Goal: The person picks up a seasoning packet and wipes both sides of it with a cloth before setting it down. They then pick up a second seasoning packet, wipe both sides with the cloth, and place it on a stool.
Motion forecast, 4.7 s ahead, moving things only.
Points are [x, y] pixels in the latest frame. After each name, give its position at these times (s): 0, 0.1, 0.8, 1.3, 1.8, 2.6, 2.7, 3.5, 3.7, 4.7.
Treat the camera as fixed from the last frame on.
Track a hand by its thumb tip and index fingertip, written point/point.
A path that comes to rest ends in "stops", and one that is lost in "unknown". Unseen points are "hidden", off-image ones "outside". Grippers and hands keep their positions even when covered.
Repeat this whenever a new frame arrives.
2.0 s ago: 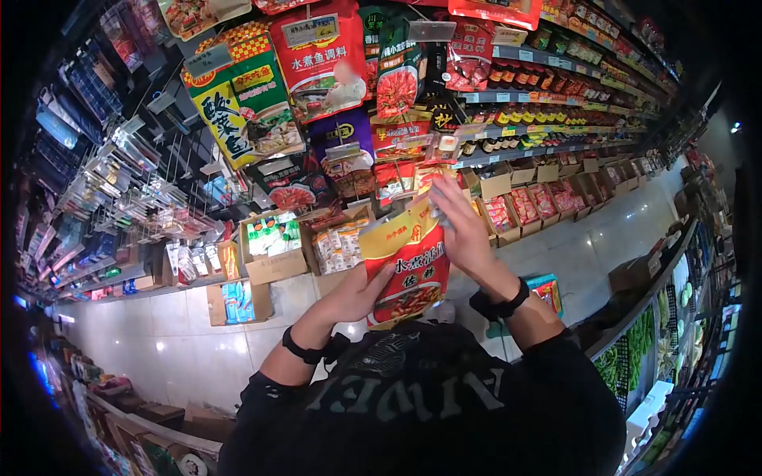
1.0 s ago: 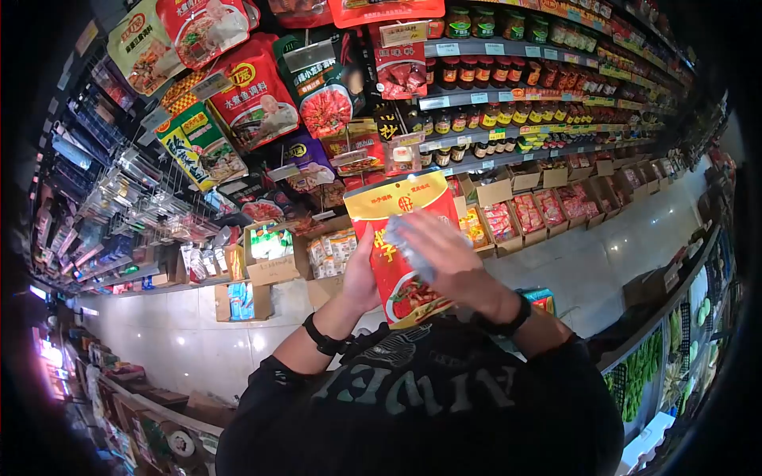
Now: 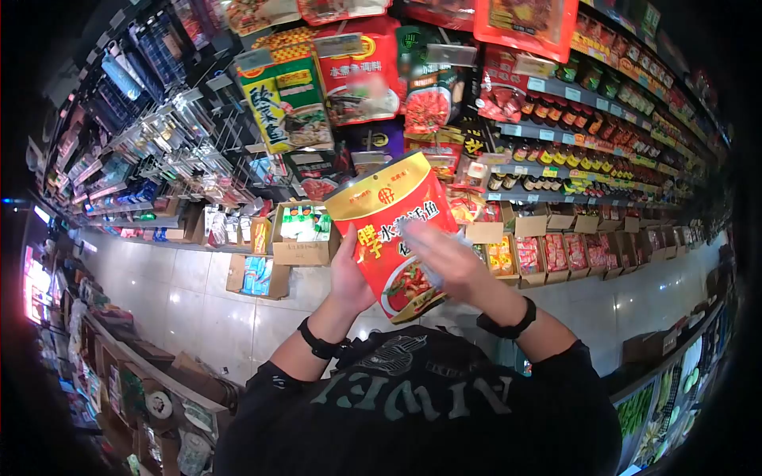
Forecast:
red and gold seasoning packet: [395, 238] [376, 243] [368, 243] [423, 246] [464, 243] [399, 215] [382, 217] [371, 215] [394, 209] [414, 218]
gray-blue cloth: [411, 236] [432, 212] [358, 240] [464, 248] [509, 233] [400, 263] [395, 248] [426, 220] [409, 256] [433, 279]
left hand: [356, 224]/[393, 213] [331, 226]/[370, 216] [316, 221]/[359, 211] [388, 226]/[424, 220] [474, 241]/[500, 247] [413, 209]/[442, 207] [402, 207]/[431, 205] [392, 219]/[419, 220] [412, 218]/[439, 217] [432, 224]/[454, 220]
right hand: [428, 259]/[411, 233] [424, 226]/[417, 196] [354, 257]/[328, 230] [469, 264]/[454, 228] [517, 247]/[510, 212] [406, 279]/[383, 254] [406, 263]/[386, 239] [432, 242]/[419, 210] [426, 278]/[402, 255] [448, 290]/[437, 275]

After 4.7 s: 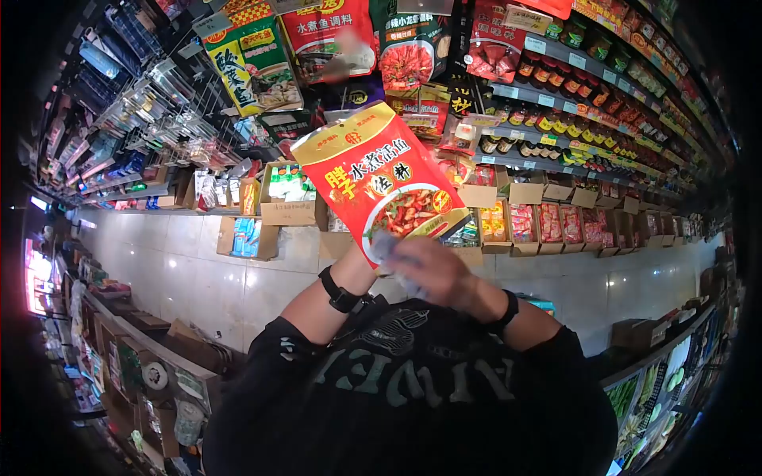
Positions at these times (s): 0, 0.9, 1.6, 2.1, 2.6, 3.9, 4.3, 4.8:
red and gold seasoning packet: [381, 184] [369, 219] [401, 221] [474, 207] [462, 207] [359, 212] [393, 202] [436, 203]
gray-blue cloth: [394, 256] hidden [490, 209] [417, 204] [405, 196] [311, 218] [373, 208] [421, 204]
left hand: [400, 191]/[427, 188] [357, 215]/[355, 185] [386, 224]/[395, 206] [445, 247]/[449, 220] [426, 241]/[426, 218] [311, 198]/[344, 194] [339, 187]/[379, 183] [404, 194]/[421, 185]
right hand: [411, 268]/[397, 252] [358, 251]/[371, 217] [474, 221]/[482, 191] [436, 245]/[418, 205] [419, 238]/[406, 198] [331, 250]/[305, 215] [364, 243]/[350, 209] [448, 234]/[430, 206]

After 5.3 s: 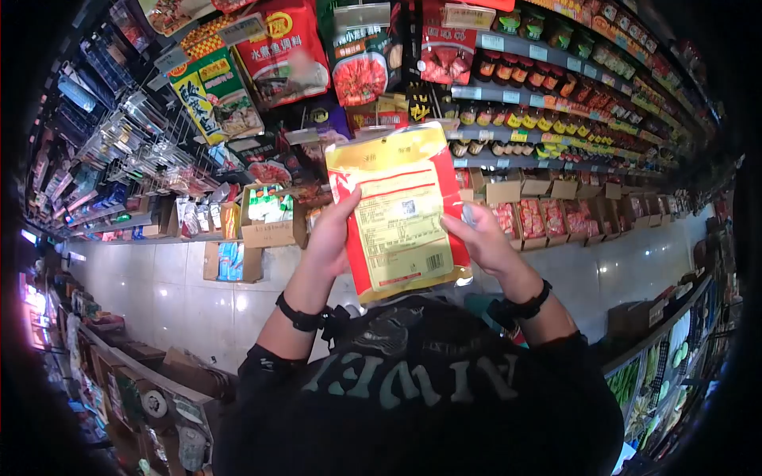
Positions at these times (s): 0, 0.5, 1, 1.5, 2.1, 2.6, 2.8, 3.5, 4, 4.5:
red and gold seasoning packet: [399, 214] [368, 194] [324, 189] [325, 185] [373, 163] [387, 169] [385, 167] [303, 175] [293, 186] [482, 256]
gray-blue cloth: [469, 217] [440, 190] [341, 181] [336, 184] [366, 223] [435, 182] [418, 202] [354, 204] [393, 230] hidden
left hand: [351, 190]/[374, 184] [337, 205]/[350, 188] [292, 206]/[306, 184] [273, 186]/[310, 181] [327, 169]/[362, 165] [367, 180]/[379, 171] [361, 183]/[373, 172] [263, 186]/[301, 176] [257, 202]/[286, 191] [441, 292]/[457, 257]
right hand: [451, 209]/[438, 201] [410, 188]/[404, 177] [357, 214]/[335, 177] [334, 222]/[314, 190] [372, 252]/[353, 227] [445, 218]/[432, 192] [413, 235]/[398, 207] [347, 243]/[338, 224] [408, 253]/[397, 216] [461, 277]/[466, 262]

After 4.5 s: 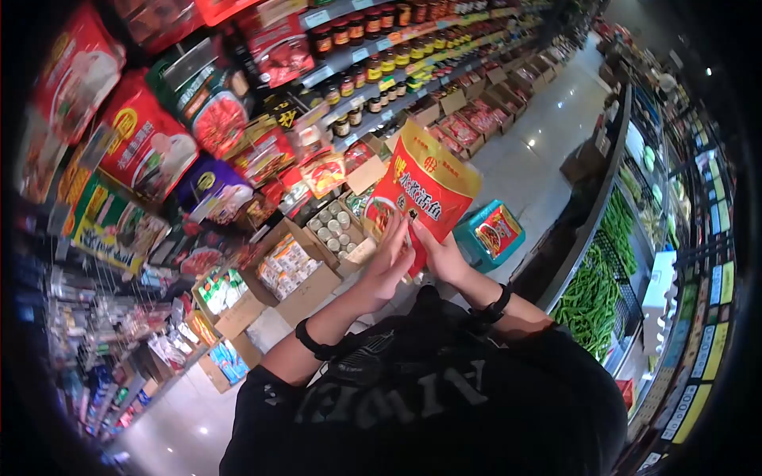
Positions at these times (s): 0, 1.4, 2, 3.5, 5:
red and gold seasoning packet: [420, 196] [508, 221] [499, 224] stops
gray-blue cloth: hidden hidden [445, 229] [429, 243] [300, 216]
red and gold seasoning packet: [264, 155] [264, 155] [264, 155] [264, 157] [306, 260]
left hand: [408, 250]/[400, 212] [434, 235]/[428, 236] [321, 203]/[323, 204] [267, 175]/[260, 171] [308, 269]/[307, 255]
right hand: [416, 226]/[411, 211] [514, 230]/[515, 240] [437, 217]/[438, 218] [416, 233]/[422, 231] [317, 227]/[292, 197]

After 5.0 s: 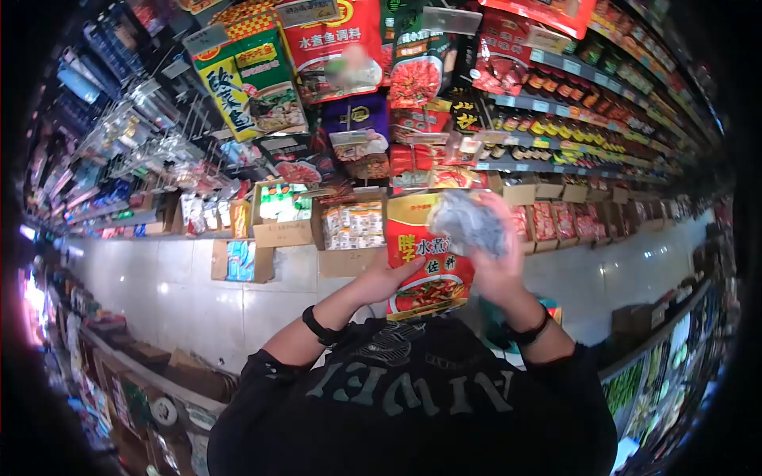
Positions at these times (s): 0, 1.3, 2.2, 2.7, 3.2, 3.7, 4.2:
gray-blue cloth: [467, 224] [495, 246] [593, 238] [501, 248] [389, 248] [421, 240] [465, 259]
red and gold seasoning packet: [429, 255] [471, 275] [537, 287] [463, 280] [418, 250] [439, 260] [493, 273]
left hand: [422, 263]/[425, 249] [454, 291]/[458, 268] [500, 299]/[499, 273] [443, 295]/[452, 264] [405, 274]/[412, 240] [399, 222]/[436, 223] [443, 231]/[475, 230]
right hand: [471, 242]/[475, 206] [498, 275]/[495, 244] [582, 236]/[584, 221] [500, 278]/[495, 242] [404, 284]/[389, 236] [422, 286]/[422, 254] [472, 292]/[468, 265]

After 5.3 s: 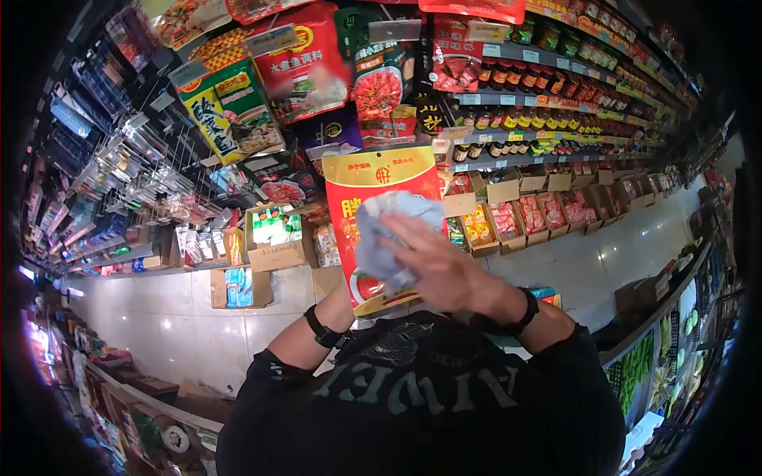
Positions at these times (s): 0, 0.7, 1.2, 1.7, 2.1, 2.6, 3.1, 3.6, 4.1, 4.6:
gray-blue cloth: [391, 238] [320, 267] [316, 270] [347, 281] [400, 297] [434, 293] [411, 244] [352, 225] [341, 268] [449, 232]
red and gold seasoning packet: [386, 226] [320, 235] [339, 248] [369, 254] [411, 251] [416, 229] [354, 233] [340, 231] [337, 219] [366, 209]
left hand: [381, 222]/[422, 218] [318, 249]/[355, 229] [337, 253]/[371, 251] [366, 247]/[401, 243] [402, 248]/[434, 242] [407, 244]/[437, 235] [356, 236]/[386, 229] [333, 231]/[367, 227] [314, 233]/[348, 226] [337, 213]/[385, 197]
right hand: [421, 274]/[397, 245] [346, 313]/[309, 278] [344, 289]/[315, 249] [372, 301]/[334, 277] [425, 313]/[391, 288] [456, 309]/[431, 298] [419, 280]/[401, 255] [378, 259]/[354, 227] [366, 300]/[335, 272] [467, 267]/[451, 233]

